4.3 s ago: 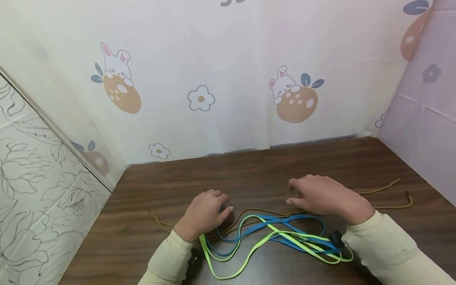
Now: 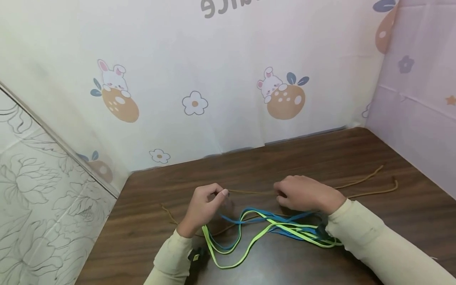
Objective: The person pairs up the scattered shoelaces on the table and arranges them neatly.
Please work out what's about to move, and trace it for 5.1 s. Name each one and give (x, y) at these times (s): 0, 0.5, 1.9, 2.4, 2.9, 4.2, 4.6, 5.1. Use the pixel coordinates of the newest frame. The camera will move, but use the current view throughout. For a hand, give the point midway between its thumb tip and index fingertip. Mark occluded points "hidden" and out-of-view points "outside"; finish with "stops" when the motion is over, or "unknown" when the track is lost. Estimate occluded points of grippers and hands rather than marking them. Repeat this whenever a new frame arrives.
brown shoelace: (259, 193) (257, 189) (249, 180) (248, 180) (245, 178) (244, 172) (243, 169) (238, 164)
left hand: (232, 198) (228, 197) (201, 188) (204, 188) (190, 186) (181, 177) (179, 175) (175, 173)
right hand: (287, 202) (290, 195) (295, 188) (293, 188) (295, 185) (308, 171) (312, 167) (307, 160)

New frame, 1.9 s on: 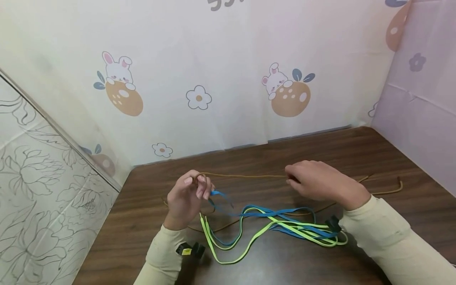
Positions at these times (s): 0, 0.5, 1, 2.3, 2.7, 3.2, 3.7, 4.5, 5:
brown shoelace: (252, 177) (250, 176) (248, 174) (246, 168) (246, 165) (241, 160) (236, 153) (238, 149) (241, 145)
left hand: (203, 183) (207, 183) (192, 180) (183, 171) (182, 170) (177, 168) (171, 160) (168, 160) (173, 162)
right hand: (298, 185) (296, 186) (298, 183) (312, 169) (316, 165) (311, 158) (309, 155) (315, 147) (325, 137)

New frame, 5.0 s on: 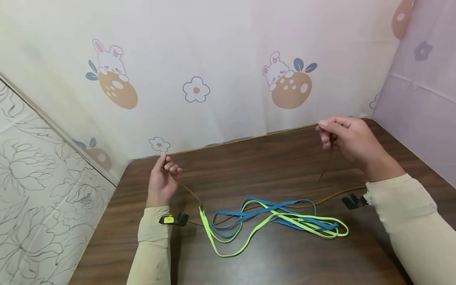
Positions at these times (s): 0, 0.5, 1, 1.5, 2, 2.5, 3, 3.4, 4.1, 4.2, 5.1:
brown shoelace: (242, 139) (243, 140) (242, 140) (244, 139) (247, 140) (252, 140) (253, 146) (252, 139) (254, 141) (254, 140) (254, 161)
right hand: (329, 130) (334, 126) (332, 125) (336, 124) (342, 122) (344, 120) (344, 121) (348, 122) (352, 123) (352, 124) (344, 127)

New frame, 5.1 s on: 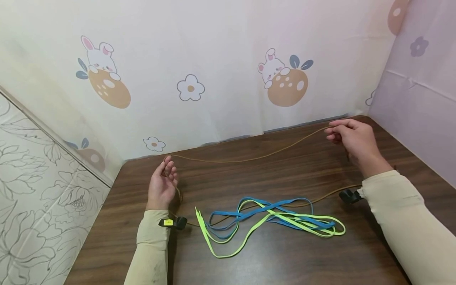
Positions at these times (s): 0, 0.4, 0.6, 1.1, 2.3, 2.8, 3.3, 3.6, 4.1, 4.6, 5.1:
right hand: (341, 125) (339, 127) (339, 128) (343, 135) (344, 136) (342, 143) stops

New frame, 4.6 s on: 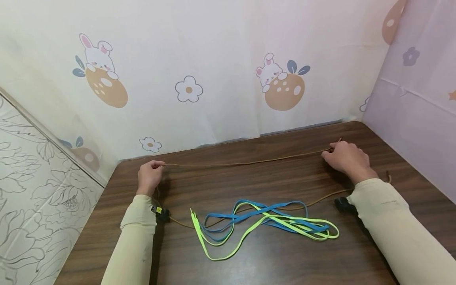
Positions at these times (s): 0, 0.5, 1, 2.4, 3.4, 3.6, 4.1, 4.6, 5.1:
left hand: (169, 165) (164, 168) (163, 170) (183, 169) (219, 179) (225, 184) (247, 201) (250, 203) (252, 207)
right hand: (336, 149) (336, 148) (336, 147) (333, 149) (303, 164) (298, 166) (293, 172) stops

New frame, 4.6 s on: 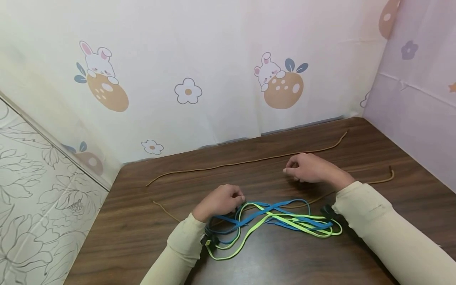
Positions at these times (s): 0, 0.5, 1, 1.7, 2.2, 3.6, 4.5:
brown shoelace: (289, 207) (289, 207) (289, 207) (288, 206) hidden (259, 188) (260, 186)
left hand: (251, 202) (253, 206) stops
right hand: (293, 172) (293, 173) (293, 173) (290, 173) (281, 176) (271, 189) (278, 194)

